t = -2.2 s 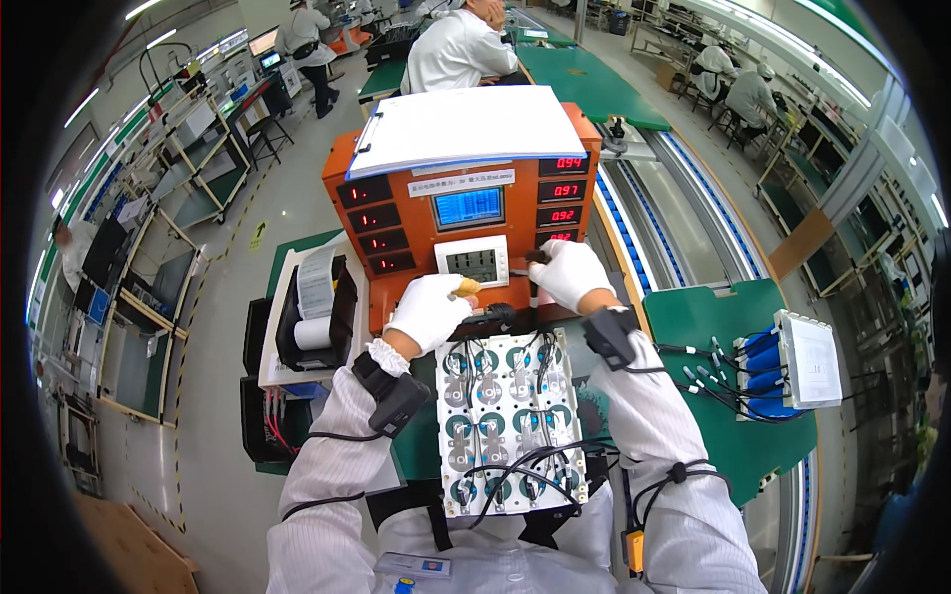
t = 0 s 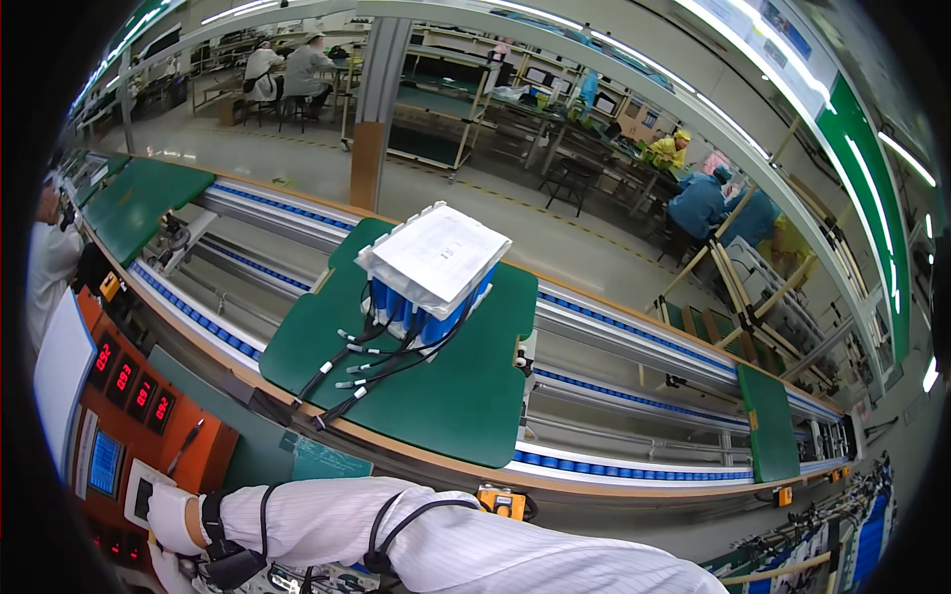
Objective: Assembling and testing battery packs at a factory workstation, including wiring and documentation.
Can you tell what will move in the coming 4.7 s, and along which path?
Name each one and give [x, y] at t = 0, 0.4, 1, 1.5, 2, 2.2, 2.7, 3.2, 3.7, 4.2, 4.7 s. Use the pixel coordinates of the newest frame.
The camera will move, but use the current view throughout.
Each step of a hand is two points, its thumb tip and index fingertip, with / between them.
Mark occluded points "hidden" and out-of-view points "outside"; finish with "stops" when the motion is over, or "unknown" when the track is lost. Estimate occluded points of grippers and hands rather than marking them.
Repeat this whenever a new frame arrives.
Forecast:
left hand: [163, 538]/[158, 518] [165, 557]/[161, 536] [182, 536]/[178, 533] [184, 533]/[181, 527] [186, 541]/[182, 538] [187, 541]/[182, 537] [188, 546]/[180, 539] [189, 541]/[183, 534] outside outside [236, 543]/[225, 538]
right hand: [174, 542]/[174, 532] [172, 548]/[170, 541] [188, 516]/[183, 509] [189, 522]/[181, 511] [192, 527]/[189, 522] [190, 525]/[187, 523] [196, 530]/[194, 526] [195, 525]/[194, 521] [305, 447]/[298, 432] [321, 486]/[324, 475] [311, 497]/[315, 489]

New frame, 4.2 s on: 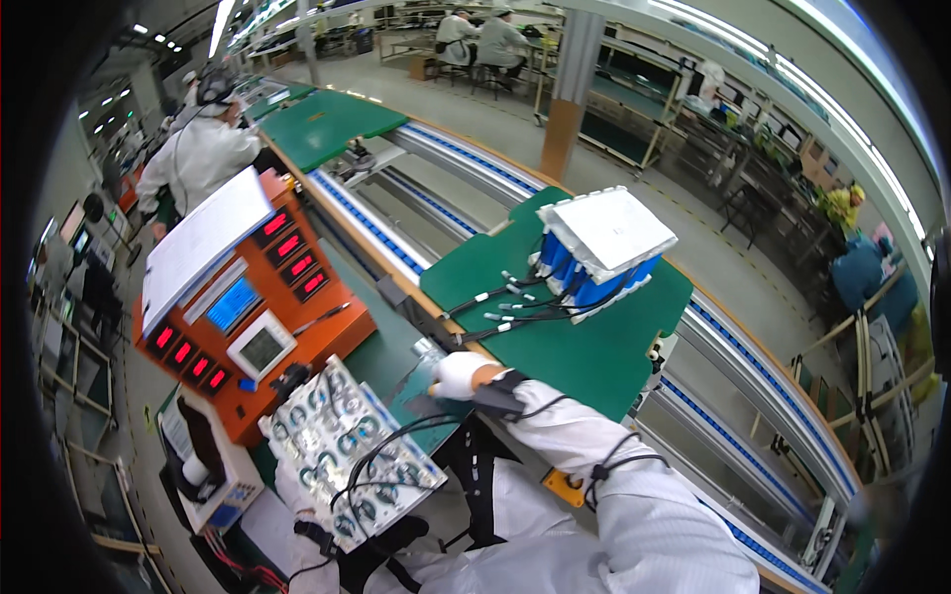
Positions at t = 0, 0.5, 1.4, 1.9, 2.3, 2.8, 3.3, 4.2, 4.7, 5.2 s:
left hand: [301, 458]/[291, 458] [329, 404]/[319, 399] [456, 287]/[447, 285] [458, 289]/[450, 288] [453, 293]/[445, 291] [423, 303]/[416, 302] [305, 415]/[297, 414] [296, 478]/[289, 470] [290, 476]/[282, 472] [290, 480]/[281, 474]
right hand: [435, 392]/[441, 385] [420, 398]/[427, 394] [402, 401]/[404, 403] [399, 399]/[402, 401] [401, 401]/[404, 402] [405, 401]/[409, 402] [422, 397]/[428, 396] [431, 386]/[427, 377] stops

